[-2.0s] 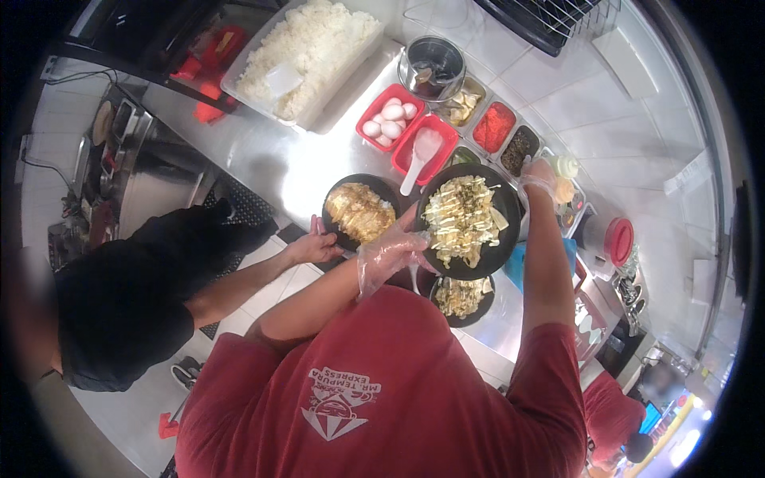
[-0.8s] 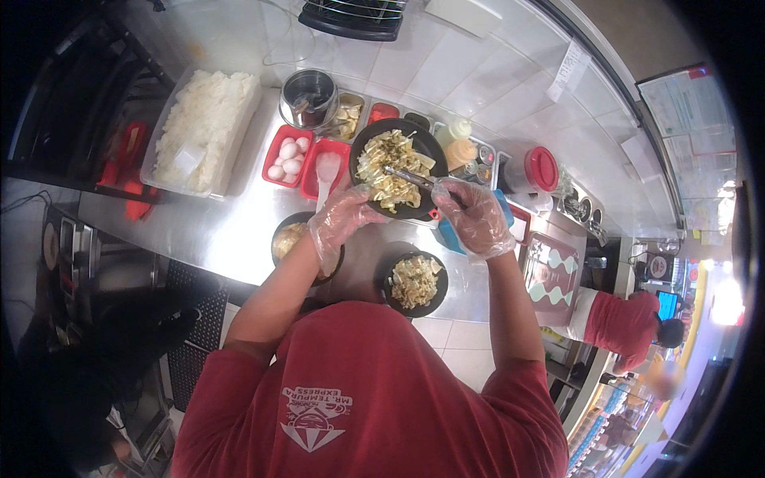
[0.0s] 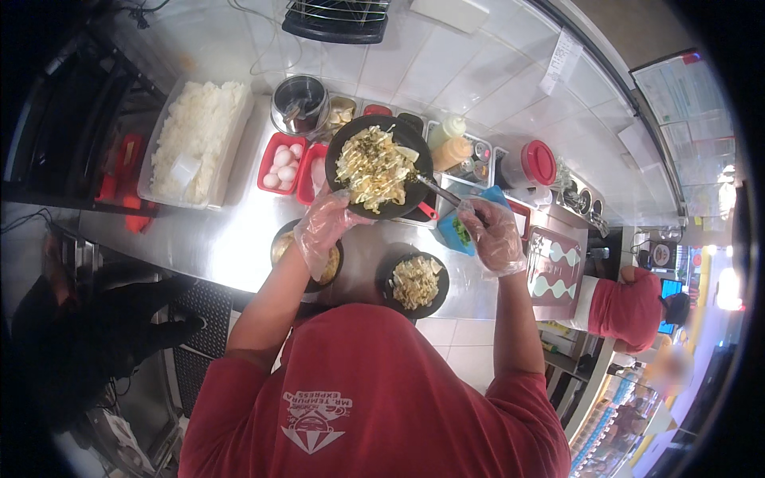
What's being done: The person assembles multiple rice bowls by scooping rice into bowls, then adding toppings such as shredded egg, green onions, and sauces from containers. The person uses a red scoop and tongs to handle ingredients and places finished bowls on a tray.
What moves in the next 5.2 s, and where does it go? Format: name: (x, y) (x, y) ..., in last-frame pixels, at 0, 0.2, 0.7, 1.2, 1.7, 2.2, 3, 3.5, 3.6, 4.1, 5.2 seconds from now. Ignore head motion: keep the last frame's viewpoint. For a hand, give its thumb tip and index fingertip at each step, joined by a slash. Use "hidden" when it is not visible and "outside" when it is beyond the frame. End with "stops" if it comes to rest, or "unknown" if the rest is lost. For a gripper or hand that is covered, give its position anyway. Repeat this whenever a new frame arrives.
black bowl with mayonnaise-drizzled toppings: (379, 167) (378, 165) (324, 193) (315, 220) (354, 243) (414, 298) (456, 287) stops
black bowl with mayonnaise-drizzled toppings: (416, 284) (416, 284) (416, 284) (416, 284) (414, 280) (477, 296) (508, 296) stops
black bowl with egg omelette: (304, 256) (304, 256) (304, 256) (304, 256) (304, 256) (304, 256) (304, 256) (305, 256) (308, 254) (374, 268) (392, 270)
small metal tongs: (440, 190) (436, 196) (421, 147) hidden hidden hidden hidden hidden hidden hidden hidden
blue tub of lettuce: (461, 227) (461, 227) (461, 227) (461, 227) (461, 227) (461, 227) (471, 207) stops
black-handled scissors: hidden hidden (496, 236) (496, 236) (496, 236) (496, 236) (496, 236) (479, 218) (481, 220) (476, 217) hidden
left hand: (346, 198)/(350, 163) (346, 197)/(347, 161) (296, 235)/(303, 205) (282, 260)/(290, 226) (301, 268)/(323, 244) (376, 313)/(390, 300) (318, 318)/(312, 302) (284, 277)/(273, 258) (286, 274)/(277, 256) (347, 290)/(342, 272) (253, 342)/(253, 340)
right hand: (458, 215)/(460, 210) (453, 215)/(455, 215) (429, 152)/(433, 162) (450, 246)/(451, 235) (416, 311)/(412, 306) (474, 318)/(467, 318) (455, 223)/(448, 218) (480, 229)/(481, 218) (481, 228)/(481, 216) (480, 232)/(479, 222) (318, 95)/(323, 91)

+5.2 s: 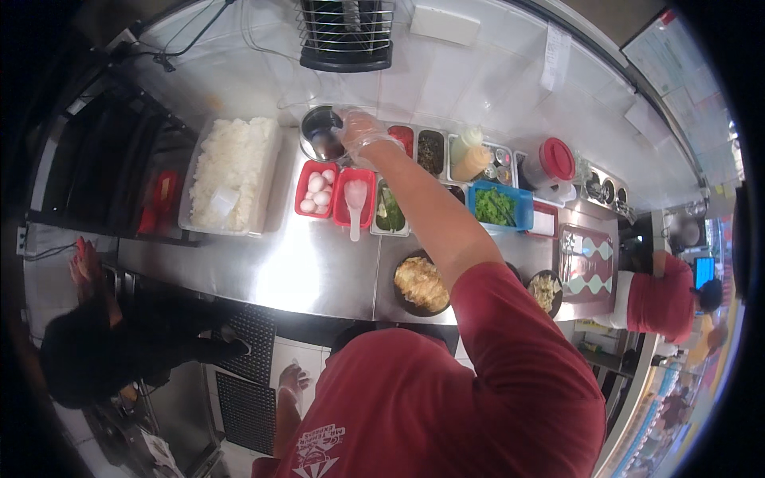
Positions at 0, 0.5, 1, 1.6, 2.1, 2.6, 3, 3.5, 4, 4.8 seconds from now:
long dark metal tongs: (338, 131) (433, 167) (503, 202) (514, 200) (536, 202) (524, 241) (465, 271) (467, 274) (521, 212) (535, 210)
left hand: (298, 365)/(298, 364) (300, 350)/(300, 349) (336, 374)/(332, 369) (379, 316)/(364, 299) (384, 309)/(371, 293) (323, 361)/(318, 356) (303, 354)/(301, 348) (295, 351)/(295, 348) (295, 347)/(296, 351) (302, 335)/(302, 336)
right hand: (337, 125)/(341, 121) (511, 200)/(513, 204) (511, 206)/(509, 203) (516, 200)/(515, 198) (537, 200)/(537, 200) (529, 241)/(528, 237) (474, 273)/(480, 269) (473, 272)/(481, 271) (521, 210)/(532, 213) (543, 220)/(543, 221)

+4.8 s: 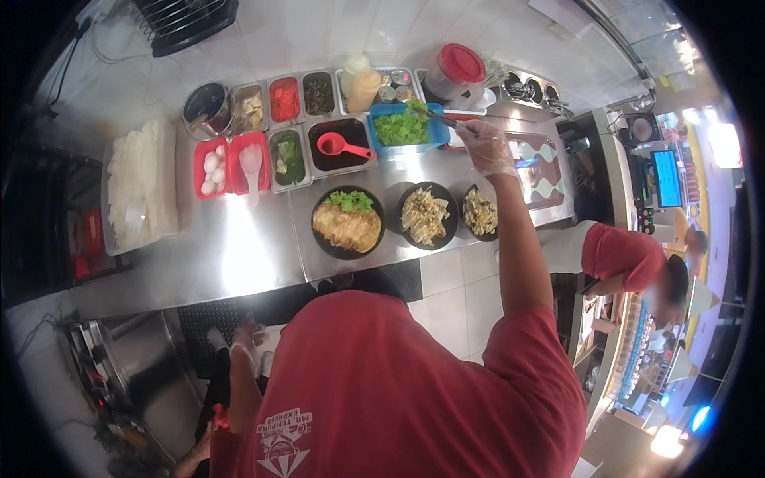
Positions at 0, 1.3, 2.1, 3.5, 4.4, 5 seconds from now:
long dark metal tongs: (440, 117) (384, 211) (422, 149) (433, 136) stops
squeeze bottle of orange sauce: (365, 91) (365, 91) (365, 91) (434, 61) (393, 224) (386, 215)
left hand: (253, 316)/(255, 317) (244, 329)/(244, 325) (255, 319)/(256, 319) (299, 355)/(304, 358) (248, 341)/(251, 341) (247, 330)/(250, 330)
right hand: (459, 129)/(461, 132) (393, 215)/(401, 212) (432, 161)/(437, 160) (442, 53)/(464, 32) (386, 241)/(399, 230) (384, 237)/(394, 221)

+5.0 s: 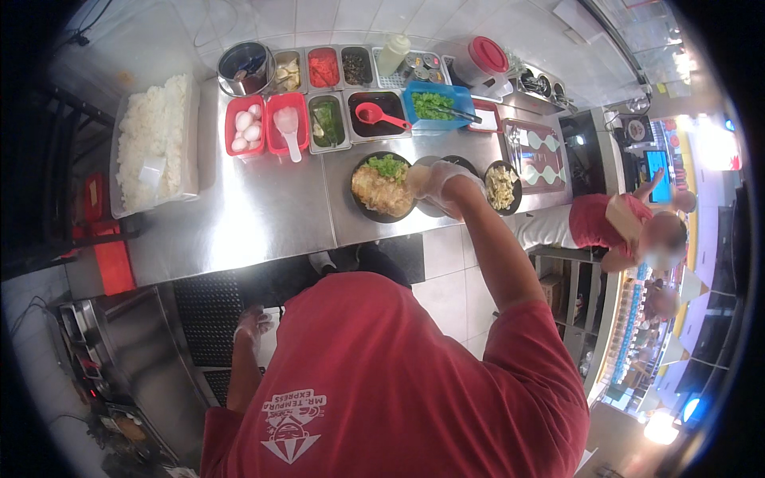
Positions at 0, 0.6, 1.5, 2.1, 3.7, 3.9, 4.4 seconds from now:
squeeze bottle of orange sauce: (424, 179) (408, 176) (427, 63) (399, 68) stops
seasoning shaker with metal lid: (433, 62) (433, 62) (429, 63) (427, 63) (415, 182) (399, 164) (404, 157)
left hand: (260, 307)/(262, 307) (260, 310)/(261, 310) (269, 309)/(268, 310) (214, 394)/(210, 386) (278, 351)/(279, 349) (273, 348)/(273, 346) (281, 350)/(282, 349)
right hand: (423, 200)/(430, 187) (408, 190)/(418, 180) (409, 67)/(424, 49) (430, 65)/(428, 61) (412, 191)/(417, 167) (395, 183)/(401, 151) (405, 169)/(413, 138)

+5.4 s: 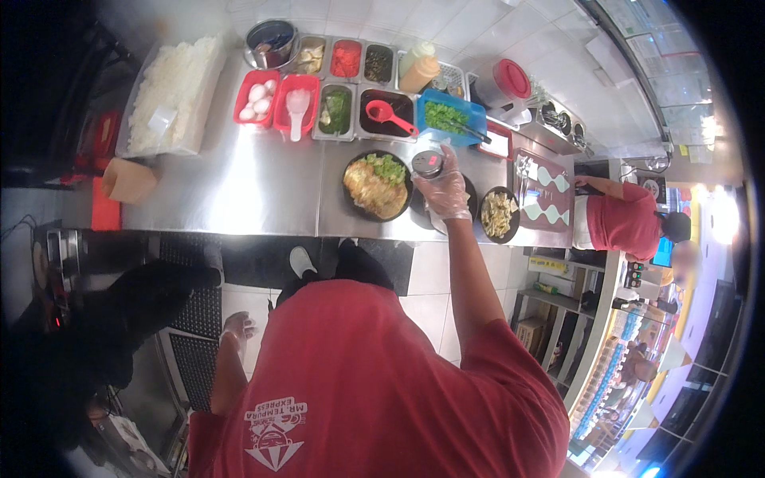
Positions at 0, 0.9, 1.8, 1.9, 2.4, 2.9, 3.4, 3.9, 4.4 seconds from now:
seasoning shaker with metal lid: (428, 165) (447, 65) (448, 71) (448, 71) hidden hidden hidden hidden hidden
small thin garnish tongs: hidden hidden hidden hidden (346, 113) (350, 102) (342, 107) (345, 98) (352, 94)
left hand: (245, 313)/(246, 313) (284, 347)/(281, 341) (238, 310)/(240, 308) (233, 313)/(235, 311) (222, 308)/(224, 307) (225, 315)/(228, 313) stops
right hand: (417, 173)/(437, 149) (438, 70)/(449, 60) (339, 123)/(344, 125) (352, 123)/(355, 124) (357, 116)/(362, 119) (356, 106)/(360, 108) (352, 105)/(358, 107) (352, 100)/(357, 102) (358, 96)/(362, 98)

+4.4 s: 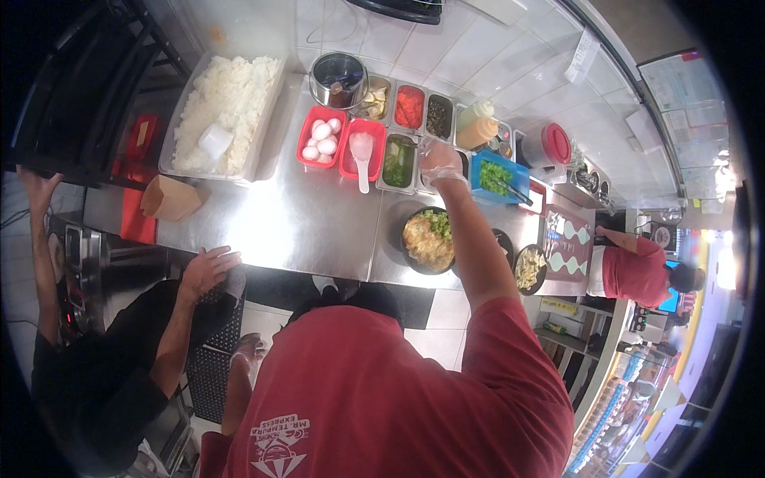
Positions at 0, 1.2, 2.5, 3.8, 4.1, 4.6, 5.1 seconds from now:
small thin garnish tongs: (417, 146) (416, 157) (407, 164) (408, 165) (414, 163) (421, 174) (444, 252)
right hand: (423, 149)/(426, 150) (431, 159)/(431, 165) (411, 164)/(419, 165) (419, 165)/(425, 169) (425, 166)/(427, 167) (437, 183)/(440, 183) (452, 256)/(459, 257)

